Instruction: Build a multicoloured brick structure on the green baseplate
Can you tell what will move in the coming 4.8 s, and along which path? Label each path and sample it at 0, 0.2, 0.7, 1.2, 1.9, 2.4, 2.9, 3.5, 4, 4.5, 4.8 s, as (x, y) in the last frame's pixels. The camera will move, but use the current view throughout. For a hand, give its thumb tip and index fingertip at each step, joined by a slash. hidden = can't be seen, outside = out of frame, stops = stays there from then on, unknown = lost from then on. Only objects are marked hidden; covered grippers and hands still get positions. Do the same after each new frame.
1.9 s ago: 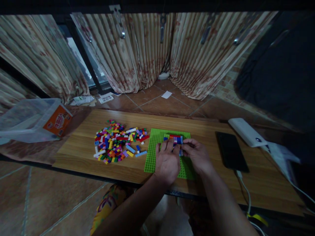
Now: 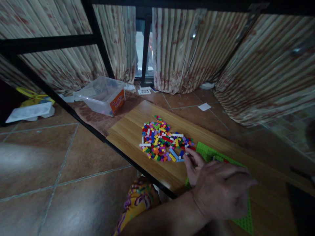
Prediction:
left hand: (244, 186)/(259, 185) (247, 190)/(264, 188) (248, 196)/(263, 195) (182, 138)/(188, 134) (148, 135)/(142, 129) (174, 138)/(170, 127) (153, 128)/(157, 124) (155, 128)/(156, 126) (187, 137)/(189, 136) (216, 169)/(220, 171) (218, 170)/(218, 170)

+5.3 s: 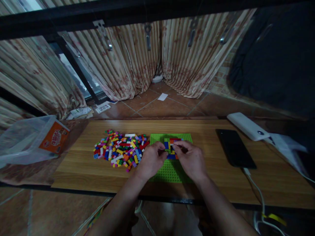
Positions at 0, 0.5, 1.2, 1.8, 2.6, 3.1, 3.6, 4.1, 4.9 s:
lime green brick: (168, 151) (167, 151) (189, 152) (183, 156) (183, 157) hidden hidden hidden hidden
left hand: (166, 153)/(167, 153) (165, 153)/(166, 152) (167, 152)/(169, 149) (182, 159)/(182, 156) (180, 160)/(181, 153) (163, 147)/(167, 143) (105, 140)/(107, 140) (101, 153)/(96, 156) (105, 144)/(103, 144)
right hand: (175, 145)/(172, 145) (172, 152)/(168, 150) (192, 156)/(191, 153) (186, 158)/(183, 156) (186, 158)/(186, 154) (179, 155)/(190, 162) unknown

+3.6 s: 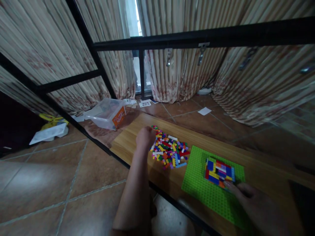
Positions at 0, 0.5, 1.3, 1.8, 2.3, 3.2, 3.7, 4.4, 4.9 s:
red brick: hidden hidden hidden (228, 172) (233, 176) (231, 179) stops
left hand: (155, 132)/(155, 133) (146, 140)/(141, 141) (153, 135)/(151, 134) (232, 173)/(230, 170) (230, 173)/(232, 173) (226, 177)/(233, 178) (226, 176)/(233, 179) (219, 167)/(223, 170) (210, 159)/(214, 159)

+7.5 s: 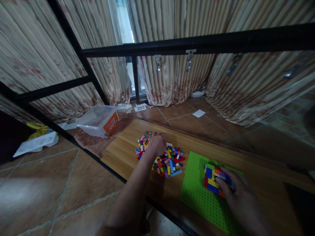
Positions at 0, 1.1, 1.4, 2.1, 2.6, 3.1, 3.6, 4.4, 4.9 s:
small pink and blue brick piece: hidden hidden hidden hidden (171, 144) (204, 171) (210, 176) hidden hidden
left hand: (163, 142)/(167, 138) (165, 153)/(168, 153) unknown
right hand: (220, 178)/(220, 170) (220, 178)/(220, 169) (220, 178)/(221, 170) (220, 178)/(221, 170) (219, 177)/(219, 168) (213, 178)/(208, 166) (213, 179)/(208, 171) (200, 175)/(196, 173) (184, 169)/(180, 163)

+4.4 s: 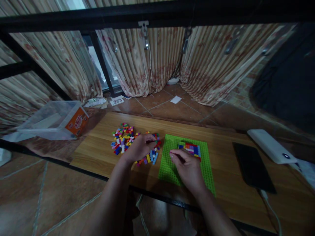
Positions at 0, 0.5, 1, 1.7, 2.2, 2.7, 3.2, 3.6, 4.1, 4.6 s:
small purple brick: hidden hidden hidden hidden hidden hidden (164, 153) (193, 146) (190, 157) (192, 157)
left hand: (156, 145)/(157, 147) (149, 147)/(153, 149) (139, 141)/(143, 142) (117, 155)/(116, 147) (122, 144)/(121, 144) (128, 140)/(126, 146) (164, 152)/(162, 158) (170, 151)/(167, 157) (179, 154)/(177, 160) (178, 155)/(177, 160)
right hand: (172, 154)/(168, 153) (160, 152)/(156, 148) (161, 152)/(157, 149) (158, 157)/(154, 155) (158, 157)/(154, 157) (158, 157)/(154, 156) (160, 156)/(159, 147) (193, 149)/(192, 141) (190, 159)/(189, 157) (191, 157)/(191, 153)

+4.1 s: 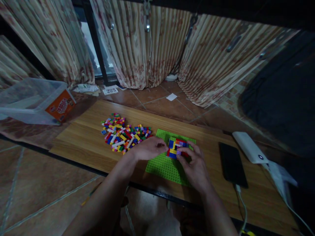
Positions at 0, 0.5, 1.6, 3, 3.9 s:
long white brick: (129, 143) (129, 143) (129, 143) hidden (151, 149)
left hand: (168, 149)/(166, 154) (167, 150)/(166, 154) (166, 149)/(165, 152) (129, 147)/(129, 145) (151, 151)/(148, 154)
right hand: (179, 154)/(178, 152) (180, 153)/(180, 149) (181, 150)/(183, 144) (154, 158)/(151, 156) (156, 157)/(153, 148)

